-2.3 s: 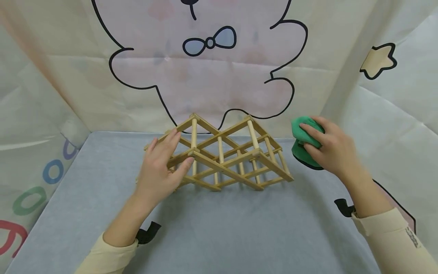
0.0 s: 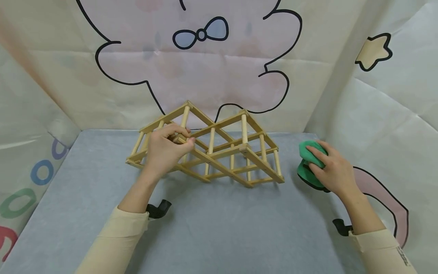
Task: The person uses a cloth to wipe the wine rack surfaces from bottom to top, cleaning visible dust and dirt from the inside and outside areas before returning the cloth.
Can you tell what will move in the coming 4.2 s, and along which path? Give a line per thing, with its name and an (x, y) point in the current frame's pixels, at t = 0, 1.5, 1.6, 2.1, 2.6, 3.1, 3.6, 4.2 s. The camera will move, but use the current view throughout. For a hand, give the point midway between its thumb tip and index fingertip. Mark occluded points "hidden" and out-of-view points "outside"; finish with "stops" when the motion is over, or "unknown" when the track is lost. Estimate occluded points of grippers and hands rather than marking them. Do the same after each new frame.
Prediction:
wooden lattice wine rack: (209, 146) (209, 149) (209, 149) (210, 149) (215, 154) (214, 158) stops
green cleaning cloth: (313, 164) (312, 165) (312, 165) (312, 167) (314, 167) (302, 177) (290, 195) (281, 203)
left hand: (194, 140) (232, 141) (241, 145) (247, 150) (238, 156) (233, 161) stops
right hand: (314, 156) (314, 157) (313, 158) (313, 159) (316, 159) (305, 178) (294, 202) (284, 211)

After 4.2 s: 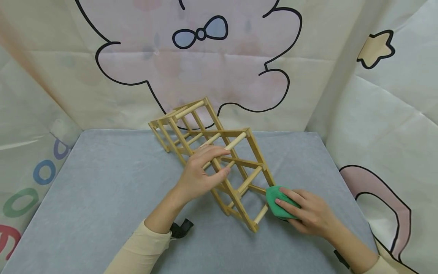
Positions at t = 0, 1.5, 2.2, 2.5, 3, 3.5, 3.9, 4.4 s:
green cleaning cloth: (281, 202) (276, 207) (277, 188) (274, 181) (268, 181) (252, 196) (255, 193) (276, 179)
right hand: (285, 211) (280, 214) (278, 189) (276, 181) (268, 182) (255, 203) (258, 198) (276, 177)

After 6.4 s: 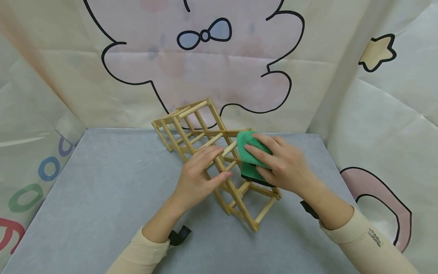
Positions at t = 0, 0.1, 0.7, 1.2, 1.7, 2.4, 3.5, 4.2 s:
wooden lattice wine rack: (216, 158) (216, 158) (217, 158) (218, 160) (220, 172) (219, 182) (208, 181) (200, 170)
green cleaning cloth: (254, 155) (258, 154) (280, 153) (298, 154) (307, 157) (310, 160) (314, 160) (316, 161)
left hand: (232, 163) (232, 163) (237, 159) (231, 161) (221, 173) (210, 171) (202, 165) (191, 152)
right hand: (254, 154) (258, 152) (281, 149) (299, 149) (310, 152) (315, 154) (318, 155) (320, 156)

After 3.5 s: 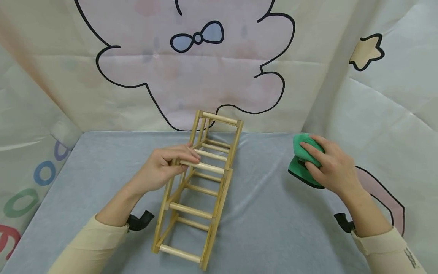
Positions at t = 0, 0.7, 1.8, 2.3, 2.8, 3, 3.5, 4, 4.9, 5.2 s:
wooden lattice wine rack: (202, 180) (195, 170) (194, 169) (194, 163) (195, 158) (199, 155) (210, 149) stops
green cleaning cloth: (307, 158) (308, 159) (306, 162) (305, 161) (306, 163) (307, 163) (311, 166) (310, 167) (308, 171) (306, 173)
left hand: (196, 165) (185, 153) (221, 177) (210, 168) (199, 163) (195, 160) (195, 150) (199, 145) (151, 160) (145, 165)
right hand: (310, 153) (312, 154) (309, 156) (309, 156) (309, 157) (310, 157) (314, 159) (314, 160) (312, 166) (308, 169)

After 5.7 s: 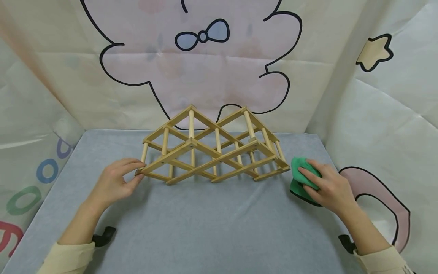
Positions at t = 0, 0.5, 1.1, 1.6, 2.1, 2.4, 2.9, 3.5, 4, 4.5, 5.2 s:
green cleaning cloth: (306, 179) (300, 181) (294, 182) (292, 183) (288, 183) (280, 184) (268, 186) (256, 183) (253, 180) (244, 181) (225, 186)
right hand: (305, 178) (299, 182) (294, 189) (292, 192) (289, 193) (282, 192) (265, 192) (256, 189) (255, 187) (244, 187) (219, 191)

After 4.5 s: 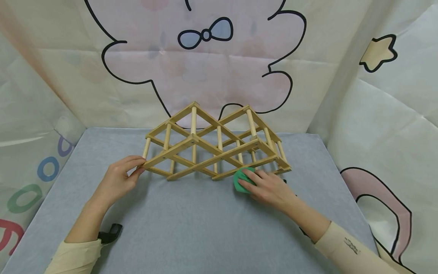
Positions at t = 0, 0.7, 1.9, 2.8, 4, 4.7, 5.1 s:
green cleaning cloth: (246, 180) (227, 186) (203, 178) (178, 182) (159, 174) (181, 169) (192, 173)
right hand: (246, 186) (221, 190) (203, 183) (172, 185) (155, 178) (179, 172) (191, 177)

